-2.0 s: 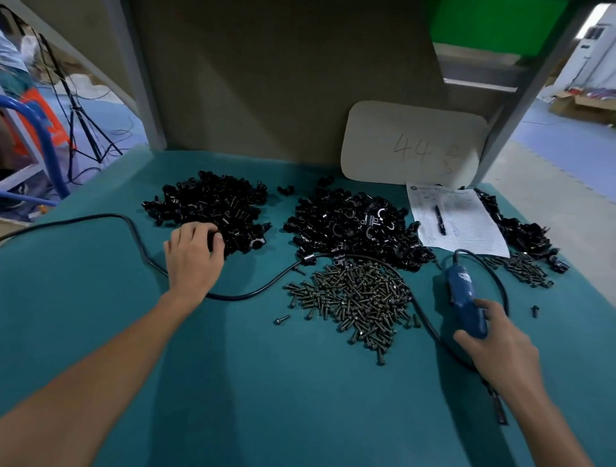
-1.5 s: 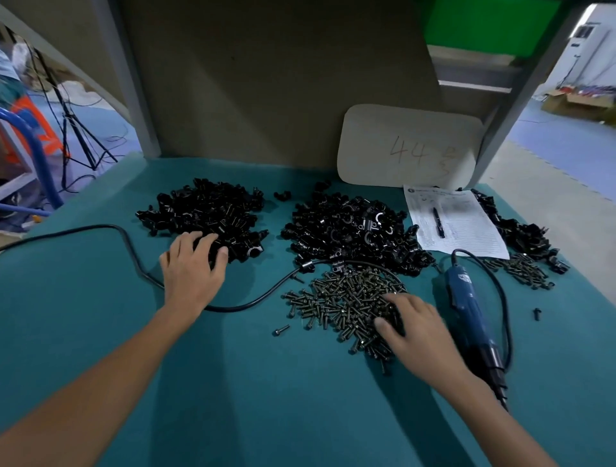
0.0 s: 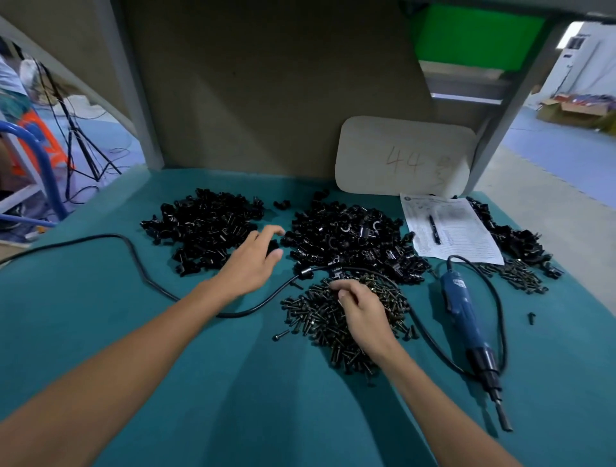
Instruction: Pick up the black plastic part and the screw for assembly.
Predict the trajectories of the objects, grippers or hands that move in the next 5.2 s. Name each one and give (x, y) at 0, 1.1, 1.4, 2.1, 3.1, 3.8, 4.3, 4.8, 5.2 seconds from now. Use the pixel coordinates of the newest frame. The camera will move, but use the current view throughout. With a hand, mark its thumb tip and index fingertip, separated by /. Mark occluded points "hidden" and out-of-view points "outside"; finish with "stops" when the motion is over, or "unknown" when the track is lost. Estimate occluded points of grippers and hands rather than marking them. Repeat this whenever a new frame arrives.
black plastic clamp part: (272, 246) (297, 310) (299, 315) (294, 314) stops
left hand: (281, 248)/(284, 235) (318, 321)/(312, 299) (314, 319)/(307, 302) (309, 316)/(302, 294) stops
right hand: (342, 290)/(328, 285) (336, 302)/(327, 297) (325, 296)/(322, 288) (317, 306)/(307, 294) (315, 309)/(305, 300) (314, 309)/(304, 300) (317, 340)/(326, 340) (334, 332)/(338, 333) (324, 304)/(322, 297)

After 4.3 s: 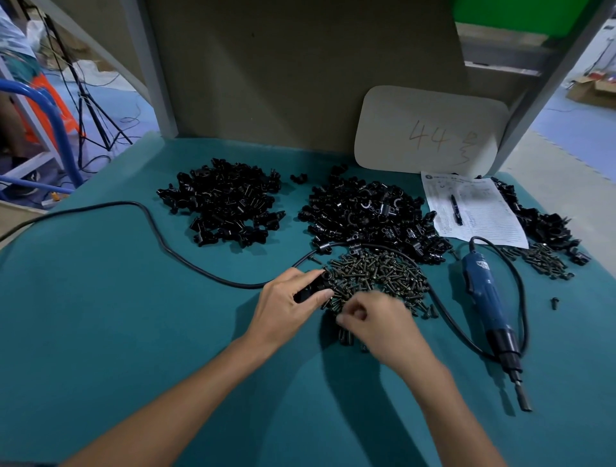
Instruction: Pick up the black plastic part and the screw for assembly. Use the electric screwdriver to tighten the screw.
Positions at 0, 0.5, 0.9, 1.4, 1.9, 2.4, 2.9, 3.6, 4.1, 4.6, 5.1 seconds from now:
blue electric screwdriver: (494, 317) (494, 317) (494, 317) (494, 317) (494, 317) (494, 317) (494, 317) (511, 288) (487, 271) (461, 262) (440, 257)
small dark screw: hidden hidden (341, 294) (333, 281) (334, 282) (334, 282) hidden hidden hidden hidden hidden
right hand: (336, 314)/(346, 315) (353, 307)/(357, 309) (346, 280)/(344, 272) (338, 277)/(340, 294) (339, 276)/(343, 296) (339, 276)/(342, 297) (351, 271)/(351, 285) (491, 272)/(501, 277) (478, 236)/(494, 249) (459, 226)/(462, 234) (465, 218)/(454, 237)

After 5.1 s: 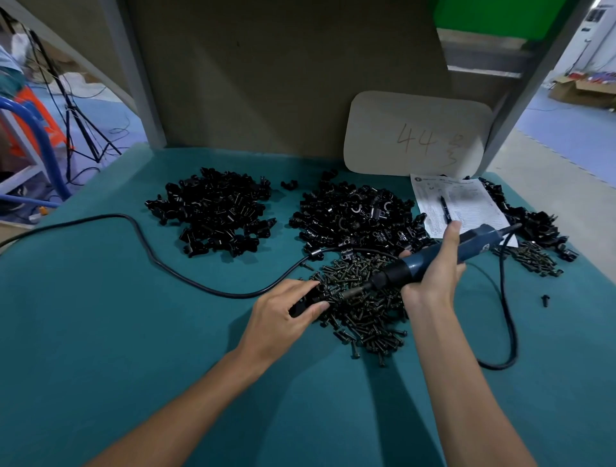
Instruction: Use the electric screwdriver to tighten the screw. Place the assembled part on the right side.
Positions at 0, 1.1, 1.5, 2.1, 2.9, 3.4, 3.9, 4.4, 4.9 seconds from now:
blue electric screwdriver: (430, 260) (423, 265) (421, 266) (424, 270) (417, 274) (415, 272) (417, 266) (454, 282) (439, 301)
left hand: (326, 303)/(317, 278) (326, 304)/(317, 283) (327, 308)/(314, 283) (326, 311)/(319, 287) (325, 309)/(318, 285) (324, 306)/(317, 285) (327, 306)/(315, 283) (304, 284)/(313, 274) (321, 298)/(316, 285)
right hand: (452, 220)/(443, 239) (440, 240)/(430, 247) (440, 241)/(425, 247) (435, 245)/(431, 254) (430, 248)/(429, 262) (430, 247)/(428, 259) (438, 240)/(426, 248) (440, 260)/(449, 267) (464, 293)/(455, 271)

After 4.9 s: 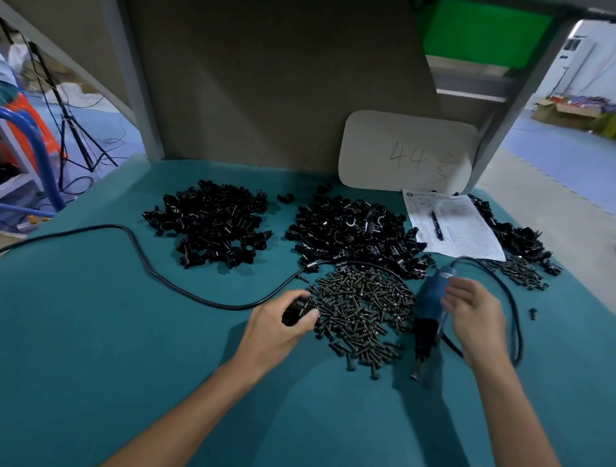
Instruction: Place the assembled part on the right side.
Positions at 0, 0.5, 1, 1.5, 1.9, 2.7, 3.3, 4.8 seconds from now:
blue electric screwdriver: (431, 314) (434, 313) (434, 313) (434, 313) (434, 313) (434, 313) (434, 313) (419, 293)
black plastic clamp part: (298, 309) (296, 311) (300, 313) (301, 314) (306, 315) (311, 321) (310, 320) (317, 329)
left hand: (317, 310)/(312, 297) (312, 311)/(309, 305) (316, 312)/(313, 299) (318, 314)/(312, 294) (319, 316)/(315, 299) (322, 325)/(320, 304) (324, 323)/(317, 304) (325, 332)/(307, 327)
right hand: (455, 306)/(446, 284) (353, 306)/(345, 297) (335, 309)/(330, 306) (331, 301)/(332, 299) (328, 307)/(324, 302) (326, 300)/(333, 323) (351, 286)/(354, 308) (437, 263)/(420, 276)

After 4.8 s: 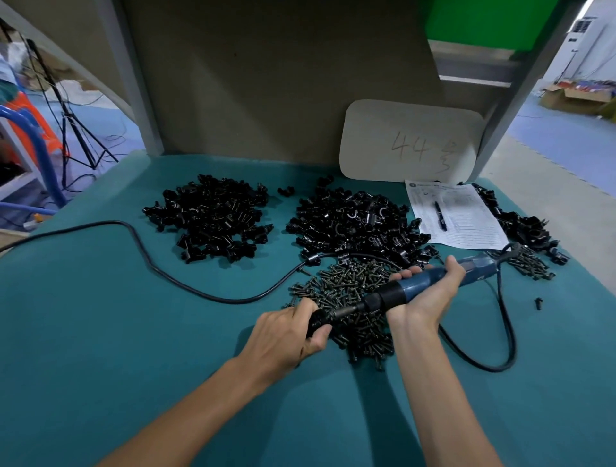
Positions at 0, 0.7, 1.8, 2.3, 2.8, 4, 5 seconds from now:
blue electric screwdriver: (422, 284) (419, 273) (417, 286) (415, 286) (414, 286) (446, 315) (441, 327)
black plastic clamp part: (319, 322) (326, 340) (323, 334) (322, 334) (322, 334) (315, 324) (493, 311)
left hand: (326, 324)/(308, 319) (336, 339)/(322, 336) (330, 334)/(313, 328) (331, 334)/(313, 328) (332, 337)/(313, 328) (327, 327)/(314, 321) (332, 323)/(321, 294)
right hand: (439, 254)/(422, 267) (441, 248)/(412, 252) (421, 258)/(422, 271) (420, 260)/(419, 271) (419, 260)/(418, 270) (424, 295)/(441, 308) (462, 297)/(466, 302)

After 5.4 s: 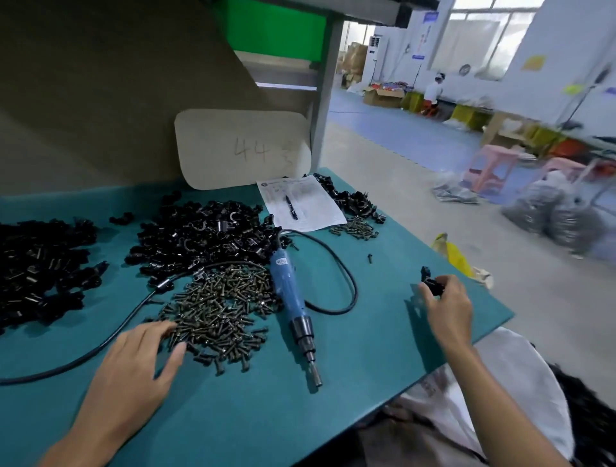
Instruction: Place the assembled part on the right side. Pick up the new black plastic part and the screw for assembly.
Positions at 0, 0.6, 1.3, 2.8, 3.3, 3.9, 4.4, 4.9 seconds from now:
black plastic clamp part: (432, 283) (435, 285) hidden (417, 290) (417, 290) (417, 290) (417, 290) hidden
black plastic clamp part: hidden hidden hidden (114, 297) (137, 297) (122, 332) (154, 345) (145, 352)
black plastic clamp part: hidden hidden hidden (181, 307) (201, 323) (186, 303) (179, 330) (182, 335)
left hand: (181, 352)/(172, 331) (178, 341)/(172, 332) (63, 306)/(42, 280) (115, 295)/(110, 296) (142, 302)/(127, 295) (139, 324)/(138, 313) (167, 344)/(164, 325) (166, 343)/(157, 323)
right hand: (421, 285)/(435, 286) (426, 291)/(447, 292) (188, 254)/(193, 233) (192, 309)/(167, 291) (193, 310)/(188, 307) (174, 307)/(176, 295) (180, 320)/(171, 320) (186, 329)/(171, 319)

